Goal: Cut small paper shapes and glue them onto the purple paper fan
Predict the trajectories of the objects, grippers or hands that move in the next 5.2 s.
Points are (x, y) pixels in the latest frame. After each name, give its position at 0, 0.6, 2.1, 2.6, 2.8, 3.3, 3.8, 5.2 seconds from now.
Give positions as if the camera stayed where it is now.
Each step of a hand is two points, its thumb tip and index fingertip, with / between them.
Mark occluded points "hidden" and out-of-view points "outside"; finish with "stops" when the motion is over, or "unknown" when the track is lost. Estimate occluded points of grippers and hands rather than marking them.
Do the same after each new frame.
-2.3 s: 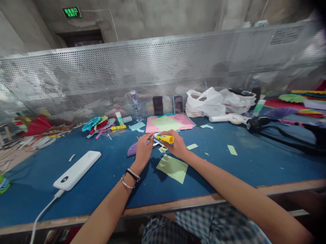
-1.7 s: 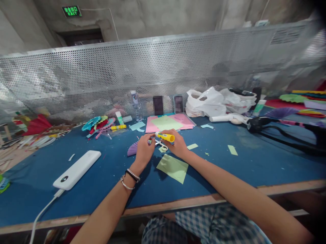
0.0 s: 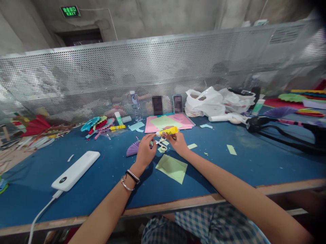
yellow glue stick: (169, 131) (169, 131) (176, 130) stops
purple pleated paper fan: (133, 149) (133, 149) (133, 149) (133, 149) (133, 149) (133, 149) (133, 149) (151, 138)
left hand: (154, 142)/(158, 135) (155, 141)/(157, 134) (152, 140)/(154, 134) (150, 135)/(150, 133) (152, 135)/(154, 135) (157, 139)/(159, 139) (154, 142)/(152, 137) (150, 133)/(150, 135)
right hand: (165, 135)/(163, 131) (165, 134)/(163, 131) (173, 129)/(177, 129) (174, 127)/(180, 123) (169, 132)/(169, 126) (163, 139)/(159, 137) (164, 138)/(160, 137) (159, 141)/(162, 130)

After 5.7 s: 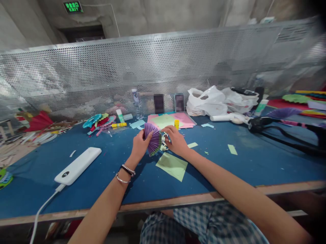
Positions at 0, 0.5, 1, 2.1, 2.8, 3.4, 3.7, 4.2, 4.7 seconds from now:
right hand: (168, 139)/(161, 132) (168, 138)/(161, 131) (165, 136)/(162, 131) (164, 138)/(163, 138) (163, 137)/(163, 137) (164, 134)/(163, 128) stops

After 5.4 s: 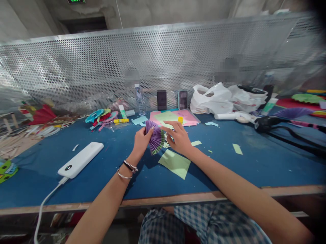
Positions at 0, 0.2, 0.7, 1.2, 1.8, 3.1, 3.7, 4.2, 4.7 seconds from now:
purple pleated paper fan: (155, 137) (156, 137) (156, 137) (155, 135) (152, 131) (153, 130) (153, 130) (153, 127) (159, 129)
left hand: (153, 128)/(153, 130) (154, 128)/(153, 130) (154, 128)/(154, 131) (152, 127)/(151, 130) (147, 124)/(147, 127) (148, 124)/(148, 127) (150, 124)/(149, 128) (149, 124)/(150, 130) (156, 128)/(158, 135)
right hand: (170, 136)/(161, 129) (170, 136)/(160, 129) (169, 136)/(160, 128) (164, 135)/(163, 125) (157, 147)/(160, 126) (157, 148)/(162, 125) (159, 146)/(159, 127) (162, 139)/(165, 121) (167, 133)/(166, 121)

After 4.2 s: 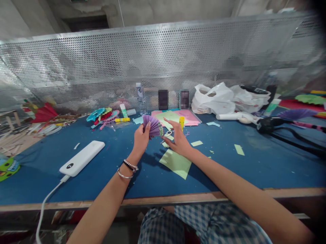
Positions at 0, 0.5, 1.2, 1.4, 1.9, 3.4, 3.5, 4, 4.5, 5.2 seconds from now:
purple pleated paper fan: (154, 127) (160, 128) (161, 132) (164, 135) (164, 137) (138, 136) (138, 139) (133, 140) stops
left hand: (151, 124)/(151, 130) (158, 127)/(159, 134) (160, 132)/(162, 133) (162, 134)/(163, 137) (162, 135)/(163, 142) (135, 125)/(133, 128) (134, 126)/(132, 126) (149, 129)/(150, 128) (162, 135)/(161, 128) (154, 132)/(150, 121)
right hand: (164, 138)/(167, 121) (168, 133)/(167, 120) (164, 138)/(163, 123) (165, 137)/(162, 130) (166, 137)/(165, 136) (170, 133)/(168, 128) (170, 136)/(167, 133) (167, 146)/(167, 143) (166, 145)/(166, 143) (166, 147)/(166, 141)

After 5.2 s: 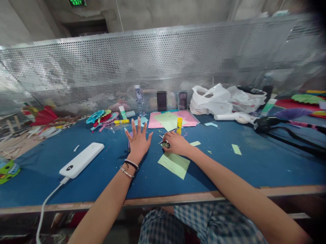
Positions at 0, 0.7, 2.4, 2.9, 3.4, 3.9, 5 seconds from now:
left hand: (153, 133)/(148, 123) (159, 134)/(161, 121) (149, 135)/(150, 121) (154, 137)/(149, 123) (154, 138)/(149, 124) (153, 138)/(149, 125) (154, 139)/(154, 126)

